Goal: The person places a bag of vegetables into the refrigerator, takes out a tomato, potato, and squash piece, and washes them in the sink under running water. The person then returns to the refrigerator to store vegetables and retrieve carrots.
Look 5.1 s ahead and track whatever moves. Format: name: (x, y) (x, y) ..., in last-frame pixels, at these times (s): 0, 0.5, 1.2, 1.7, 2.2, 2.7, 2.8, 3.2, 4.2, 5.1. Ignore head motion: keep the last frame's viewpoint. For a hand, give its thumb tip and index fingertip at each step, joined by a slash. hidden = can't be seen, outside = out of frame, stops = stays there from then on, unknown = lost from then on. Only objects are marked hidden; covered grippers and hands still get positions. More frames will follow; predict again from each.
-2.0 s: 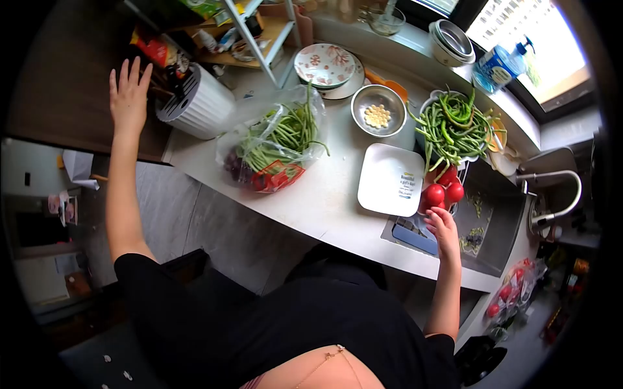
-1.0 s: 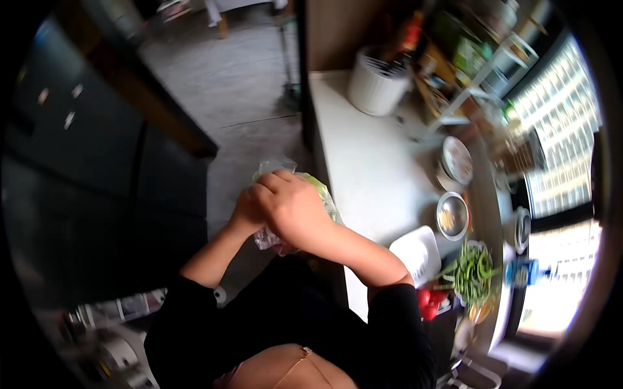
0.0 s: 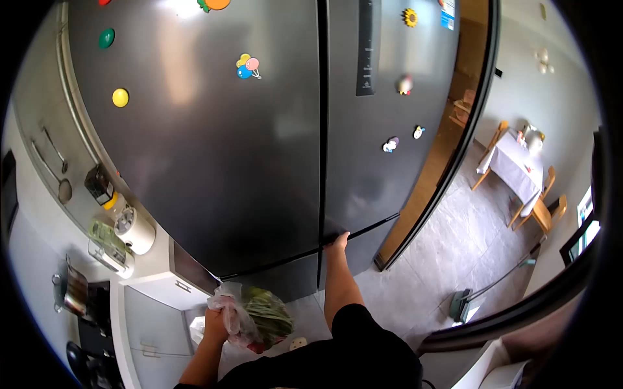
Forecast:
clear plastic bag of green beans and red peppers: (255, 317) (299, 312) (308, 311) (297, 337) (346, 340) (370, 299) (367, 282) (311, 202) (260, 78) (262, 73)
gray refrigerator door with control panel: (385, 122) (417, 118) (471, 126) stops
gray refrigerator door with balloon magnet: (209, 131) (209, 131) (209, 131) (198, 162) (182, 195) (113, 265) stops
pale vegetable scraps: hidden hidden (323, 70) (323, 70) (323, 70) (323, 70) (323, 70) (323, 70) (323, 70) (310, 66)
blue and white pouch: hidden hidden hidden hidden (256, 97) (256, 97) (256, 97) (256, 97) (227, 100) (233, 94)
left hand: (232, 305)/(232, 304) (273, 308)/(274, 313) (285, 306)/(286, 306) (273, 337)/(278, 341) (325, 346)/(332, 350) (367, 291)/(368, 276) (387, 265)/(386, 255) (386, 187)/(387, 179) (220, 111)/(220, 110) (288, 98)/(286, 86)
right hand: (349, 230)/(335, 235) (379, 262)/(368, 265) (403, 282)/(397, 284) (314, 235)/(303, 240) (311, 292)/(302, 300) (398, 307)/(368, 272) (384, 306)/(364, 267) (338, 198)/(340, 170) (274, 63)/(280, 56) (319, 75)/(317, 70)

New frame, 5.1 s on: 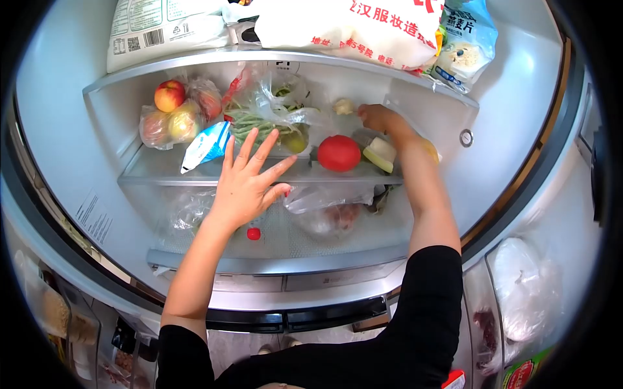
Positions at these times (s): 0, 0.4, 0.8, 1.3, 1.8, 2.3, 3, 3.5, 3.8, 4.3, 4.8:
pale vegetable scraps: (350, 108) (346, 106) (349, 109) (349, 105) (405, 84) (242, 362) (172, 382) (160, 344) (159, 344) hidden hidden
left hand: (288, 188)/(292, 160) (287, 187)/(286, 156) (289, 188)/(284, 157) (286, 186)/(284, 156) (285, 179)/(277, 150) outside/(234, 382) outside outside outside outside outside
right hand: (360, 125)/(358, 112) (345, 105)/(344, 100) (335, 121)/(334, 105) (349, 119)/(353, 104) (396, 100)/(406, 88) (260, 380)/(231, 361) (165, 382)/(170, 380) (159, 347)/(161, 339) (152, 338)/(157, 338) outside (268, 296)/(272, 290)

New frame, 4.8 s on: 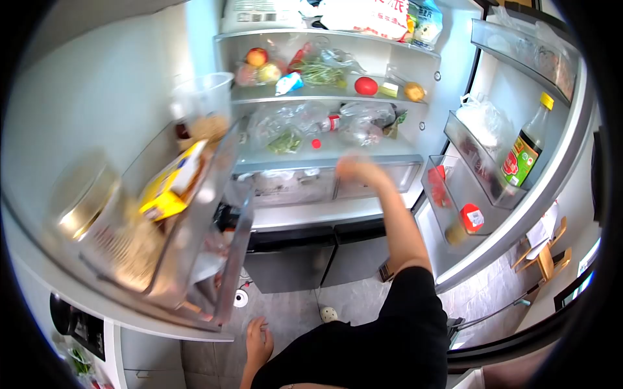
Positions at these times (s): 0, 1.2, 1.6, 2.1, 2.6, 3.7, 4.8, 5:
gray refrigerator door with balloon magnet: (131, 194) (131, 194) (131, 194) (131, 194) (131, 194) (131, 194) (118, 221) (115, 216)
red tomato: (366, 87) (366, 84) (339, 128) (308, 234) (282, 252) (258, 331) (126, 338) (119, 330)
pale green squash piece: (388, 89) (294, 231) (297, 248) (289, 270) (277, 275) (263, 334) (174, 348) (172, 346)
yellow potato: (415, 91) (415, 91) (415, 91) (415, 91) (415, 91) (406, 82) (370, 280) (388, 291)
clear plastic bag with pinkish food: (364, 124) (364, 124) (364, 124) (364, 124) (366, 123) (380, 130) stops
left hand: (268, 330)/(263, 319) (277, 207)/(297, 206) (279, 213)/(306, 215) (290, 226)/(312, 230) (272, 240)/(287, 243) (250, 333)/(255, 333) (134, 332)/(117, 334) (126, 325)/(108, 330)
right hand: (342, 171)/(343, 168) (360, 83)/(376, 69) (338, 135)/(340, 114) (325, 226)/(306, 197) (358, 142)/(362, 129) (416, 83)/(413, 82) (378, 264)/(363, 272) (394, 278)/(382, 284)

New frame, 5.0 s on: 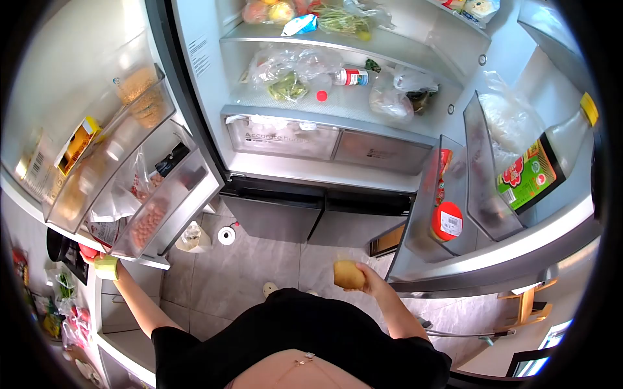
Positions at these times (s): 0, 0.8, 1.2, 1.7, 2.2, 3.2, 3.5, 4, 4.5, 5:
gray refrigerator door with control panel: (511, 160) (515, 182) (515, 184) (487, 157) (442, 106) hidden hidden (278, 387) stops
gray refrigerator door with balloon magnet: (92, 146) (107, 161) (144, 174) (265, 127) (292, 85) hidden hidden hidden hidden hidden
red tomato: (90, 250) (94, 267) (156, 291) (289, 186) (282, 176) outside outside outside (136, 387) (139, 387)
pale green squash piece: (106, 267) (112, 287) (174, 315) (276, 229) (269, 220) outside outside (135, 388) (141, 386) (143, 385)
yellow potato: (349, 275) (403, 317) (419, 312) (412, 280) (361, 214) (95, 327) (92, 377) hidden outside (133, 378)
left hand: (96, 246)/(80, 249) (91, 267)/(93, 251) (137, 285)/(154, 260) (264, 178)/(298, 169) (260, 168)/(292, 171) outside/(130, 382) outside/(123, 385) outside/(130, 388) outside/(136, 388) outside/(138, 384)
right hand: (358, 264)/(344, 266) (402, 310)/(401, 311) (430, 297)/(425, 287) (420, 281)/(409, 263) (379, 209)/(366, 188) (86, 325)/(94, 330) (88, 374)/(91, 376) unknown

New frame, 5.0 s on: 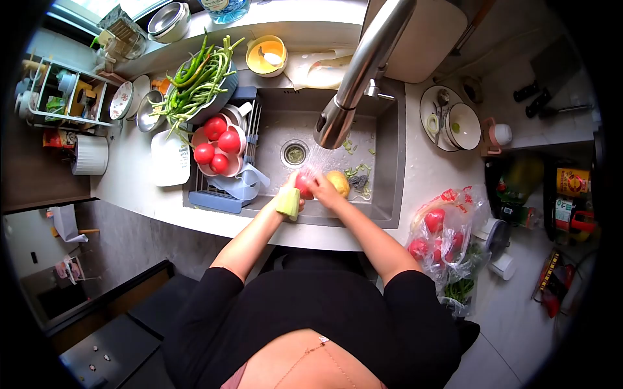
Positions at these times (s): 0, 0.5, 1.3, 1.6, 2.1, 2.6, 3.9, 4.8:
red tomato: (306, 184) (299, 179) (279, 149) (285, 144) (293, 146) (295, 150) (264, 151) (208, 136)
pale green squash piece: (287, 202) (273, 207) (260, 175) (263, 175) (275, 177) (266, 179) (244, 185) (274, 141)
steel gooseneck faucet: (362, 68) (362, 68) (334, 41) (334, 50) stops
left hand: (296, 167)/(308, 187) (295, 173)/(297, 175) (271, 139)/(279, 146) (271, 134)/(285, 144) (287, 141)/(284, 137) (287, 143)/(281, 142) (255, 156)/(272, 171) (282, 138)/(283, 133)
right hand: (306, 180)/(312, 166) (329, 162)/(326, 160) (276, 82)/(305, 77) (273, 144)/(286, 124) (291, 134)/(289, 133) (296, 136)/(289, 142) (246, 157)/(256, 134) (282, 135)/(289, 126)

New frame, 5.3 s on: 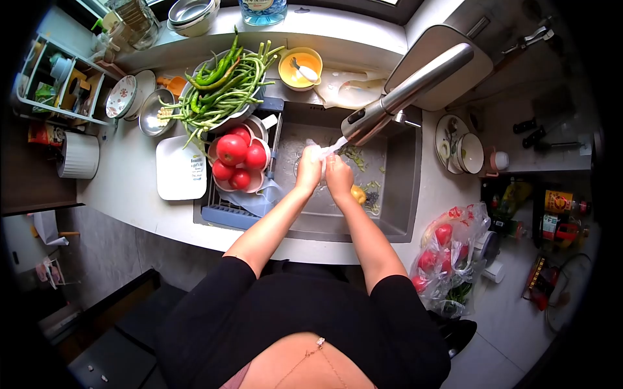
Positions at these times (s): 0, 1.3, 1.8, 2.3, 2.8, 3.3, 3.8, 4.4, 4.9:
pale green squash piece: (321, 160) (217, 100) stops
yellow potato: (357, 195) (332, 178) (315, 173) (312, 174) (313, 181) (314, 180) (314, 179) (321, 168) (307, 167)
left hand: (320, 153)/(318, 148) (268, 130)/(259, 109) (320, 148)/(319, 152) (314, 165)/(304, 159) (310, 163)/(309, 168) (324, 165)/(318, 154) (320, 164)/(313, 159) (322, 155)/(319, 149) (322, 178)/(304, 158)
right hand: (327, 156)/(331, 159) (332, 170)/(335, 166) (323, 160)/(324, 152) (323, 164)/(311, 165) (316, 161)/(317, 162) (330, 160)/(314, 157) (330, 159)/(320, 161) (335, 158)/(316, 152) (322, 159)/(311, 155)

